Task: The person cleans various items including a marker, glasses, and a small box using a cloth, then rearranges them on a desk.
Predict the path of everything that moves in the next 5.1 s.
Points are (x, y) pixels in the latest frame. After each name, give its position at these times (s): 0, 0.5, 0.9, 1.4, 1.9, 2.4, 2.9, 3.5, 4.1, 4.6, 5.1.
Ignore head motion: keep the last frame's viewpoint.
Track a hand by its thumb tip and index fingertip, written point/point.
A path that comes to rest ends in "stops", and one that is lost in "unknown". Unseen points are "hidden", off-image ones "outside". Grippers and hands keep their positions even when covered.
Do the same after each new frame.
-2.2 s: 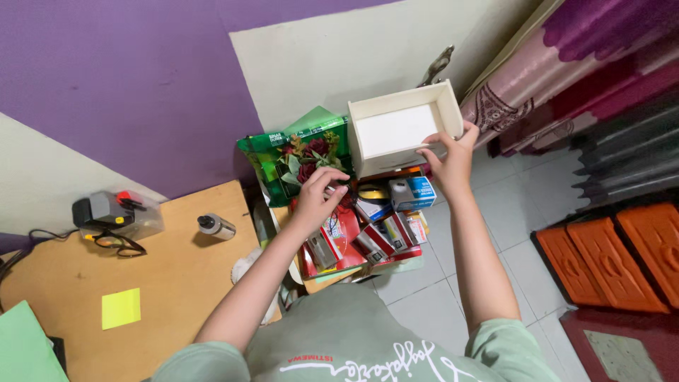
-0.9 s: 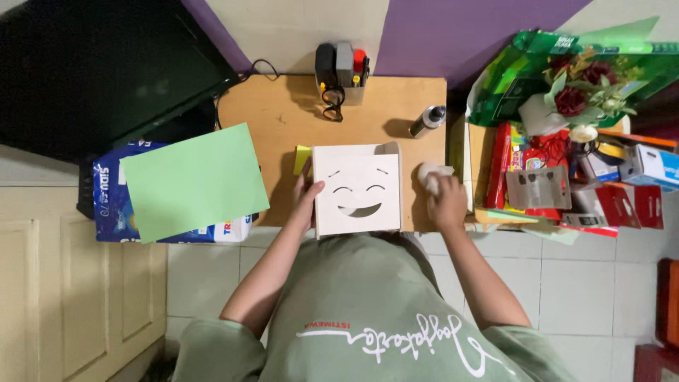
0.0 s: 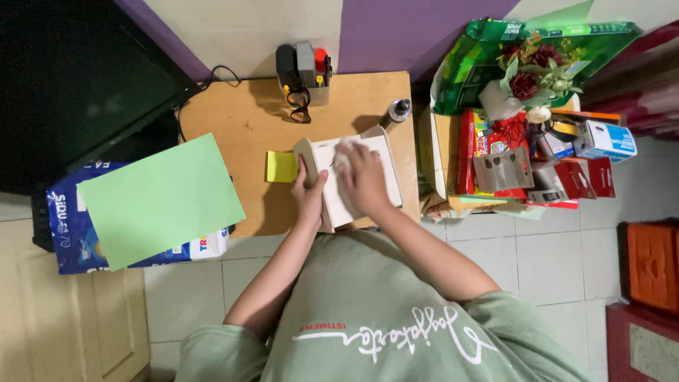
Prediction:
white smiley-face organizer box: (350, 178) (349, 178) (349, 184) (352, 172) (379, 166) (369, 176) (374, 193) (360, 201) (358, 192) (342, 193) (331, 202)
off-white cloth: (348, 155) (418, 169) (400, 203) (393, 152) (348, 189) (393, 155) (398, 170) (375, 178) (383, 175) (406, 171) (407, 159)
left hand: (325, 172)/(302, 155) (330, 208)/(295, 164) (334, 206)/(327, 178) (340, 211)/(306, 155) (347, 203)/(324, 142) (346, 204)/(334, 147) (340, 209)/(338, 158) (326, 171)/(328, 158) (317, 161)/(317, 148) (302, 170)/(297, 155) (322, 189)/(322, 161)
right hand: (343, 168)/(341, 146) (432, 156)/(437, 141) (395, 177)/(395, 161) (390, 155)/(404, 139) (340, 171)/(344, 165) (388, 169)/(397, 151) (404, 182)/(404, 155) (368, 169)/(358, 164) (381, 167)/(366, 165) (410, 155)/(399, 155) (417, 154)/(413, 139)

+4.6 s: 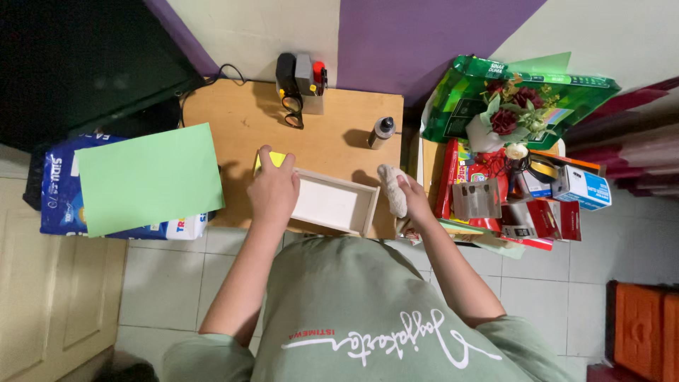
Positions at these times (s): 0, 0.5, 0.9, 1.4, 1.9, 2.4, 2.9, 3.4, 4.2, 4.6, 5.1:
white smiley-face organizer box: (329, 204) (317, 210) (323, 190) (318, 188) (322, 184) (346, 151) (367, 115) (373, 109) (368, 88) stops
off-white cloth: (394, 192) (393, 178) (353, 188) (349, 205) (350, 210) (356, 201) stops
small spray bottle: (381, 132) (381, 132) (381, 132) (381, 132) (381, 132) (404, 141) (378, 177) stops
artificial flowers in white pot: (505, 119) (505, 119) (505, 119) (505, 119) (505, 119) (505, 119) (505, 119) (505, 119) (505, 119) (505, 119) (521, 118)
left hand: (294, 175)/(291, 160) (310, 196)/(314, 170) (302, 190)/(296, 167) (298, 191)/(287, 170) (301, 181)/(297, 162) (323, 132)/(340, 119) (356, 96)/(369, 75) (328, 136)/(319, 123) (319, 120)/(316, 118) (376, 138)/(375, 136) (475, 151)/(471, 150)
right hand: (400, 178)/(391, 176) (405, 177)/(404, 162) (355, 184)/(358, 167) (352, 204)/(353, 188) (353, 208)/(359, 188) (394, 154)/(405, 137) (369, 196)/(385, 166) (402, 136)/(409, 126) (397, 128)/(400, 122) (441, 131)/(446, 117) (503, 147)/(525, 117)

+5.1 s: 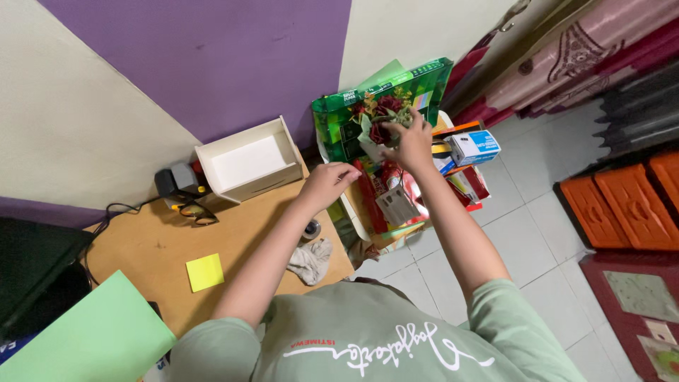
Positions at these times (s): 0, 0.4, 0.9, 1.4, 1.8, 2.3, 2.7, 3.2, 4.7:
artificial flowers in white pot: (383, 127) (402, 119) (278, 163) (211, 143) (218, 152) (214, 161) (219, 150) stops
blue and white binder clips box: (474, 147) (474, 147) (474, 147) (474, 147) (474, 147) (474, 147) (474, 147) (485, 148) (240, 257)
left hand: (357, 174)/(356, 173) (343, 178)/(342, 177) (295, 205)/(264, 164) (235, 175)/(205, 163) (221, 181)/(204, 165) (211, 202)/(204, 194) (289, 205)/(286, 204) (407, 202)/(409, 178) (247, 287)/(220, 272)
right hand: (385, 155)/(385, 126) (408, 134)/(412, 124) (306, 165)/(306, 152) (250, 156)/(244, 127) (254, 174)/(253, 164) (268, 172)/(260, 163) (344, 182)/(340, 195) (505, 162)/(514, 153) (337, 238)/(343, 213)

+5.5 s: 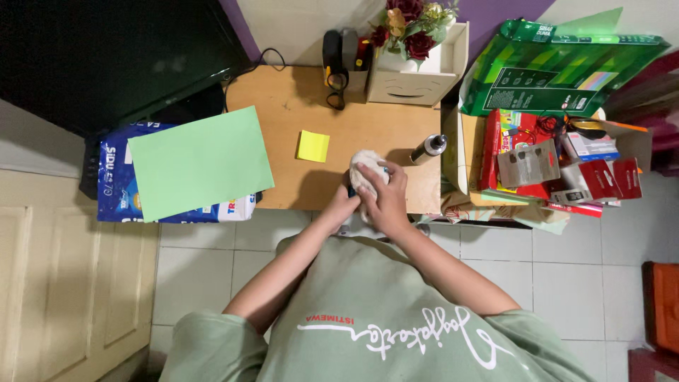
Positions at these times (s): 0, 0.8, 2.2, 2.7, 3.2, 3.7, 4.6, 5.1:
off-white cloth: (367, 175) (384, 187) (370, 164) (384, 171) (384, 177) (357, 153) (352, 141) (352, 141)
artificial flowers in white pot: (408, 37) (408, 37) (408, 37) (408, 37) (408, 37) (408, 37) (392, 5) (391, 6)
blue and white binder clips box: (353, 186) (360, 167) (349, 178) (353, 170) (361, 171) (308, 122) (459, 34) (440, 42)
left hand: (367, 190)/(358, 166) (351, 183)/(343, 153) (334, 163)/(338, 140) (333, 164)/(334, 142) (335, 166)/(332, 140) (286, 123)/(278, 119) (395, 45)/(402, 18) (385, 22)/(389, 20)
right hand: (361, 189)/(361, 167) (391, 175)/(394, 158) (368, 158)/(369, 129) (380, 167)/(374, 141) (373, 164)/(366, 157) (361, 141)/(371, 111) (480, 30)/(497, 2) (461, 31)/(476, 8)

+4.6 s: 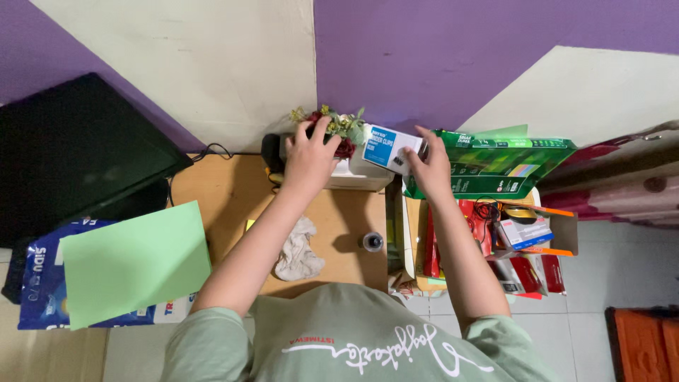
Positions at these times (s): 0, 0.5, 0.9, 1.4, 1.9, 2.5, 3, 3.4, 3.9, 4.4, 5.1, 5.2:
artificial flowers in white pot: (328, 136) (328, 136) (329, 134) (321, 143) (323, 144) (317, 134) (317, 134) (324, 136) (311, 135) (328, 136) (328, 143) (330, 143)
blue and white binder clips box: (392, 150) (376, 157) (365, 153) (372, 150) (370, 150) (373, 150) (364, 149) (365, 149) (366, 149) (363, 154) (363, 162) (364, 163)
left hand: (335, 165)/(337, 145) (322, 150)/(325, 148) (330, 146)/(332, 144) (314, 181)/(296, 162) (317, 176)/(307, 174) (309, 152)/(306, 144) (314, 149)/(311, 141) (320, 143)/(318, 143) (312, 139)/(310, 133) (319, 148)/(321, 138) (321, 160)/(321, 144) (319, 158)/(320, 144)
right hand: (406, 150)/(418, 128) (390, 151)/(401, 133) (375, 173)/(384, 137) (383, 171)/(385, 146) (380, 171)/(388, 147) (382, 174)/(390, 138) (365, 177)/(365, 137) (372, 171)/(359, 147) (374, 171)/(356, 144) (370, 173)/(360, 149) (363, 179)/(362, 150) (364, 181)/(367, 152)

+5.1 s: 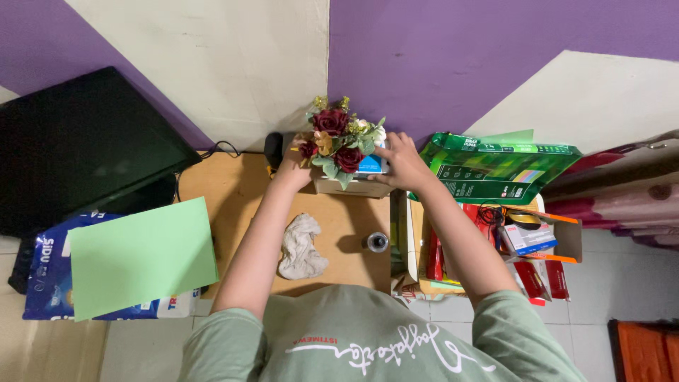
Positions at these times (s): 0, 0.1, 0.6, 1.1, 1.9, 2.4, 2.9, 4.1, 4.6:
blue and white binder clips box: (371, 162) (372, 164) (371, 163) (369, 166) (378, 159) (380, 161) (380, 154) (381, 154) (406, 153)
left hand: (330, 160)/(330, 143) (328, 157)/(329, 144) (330, 161)/(330, 143) (326, 161)/(325, 140) (337, 169)/(333, 145) (336, 165)/(335, 149) (327, 158)/(313, 140) (330, 160)/(325, 144) (325, 173)/(308, 146)
right hand: (371, 180)/(371, 150) (372, 181)/(376, 153) (371, 180)/(375, 150) (363, 182)/(372, 153) (391, 182)/(392, 143) (392, 180)/(394, 144) (386, 172)/(388, 129) (388, 159)/(385, 118) (440, 163)/(428, 137)

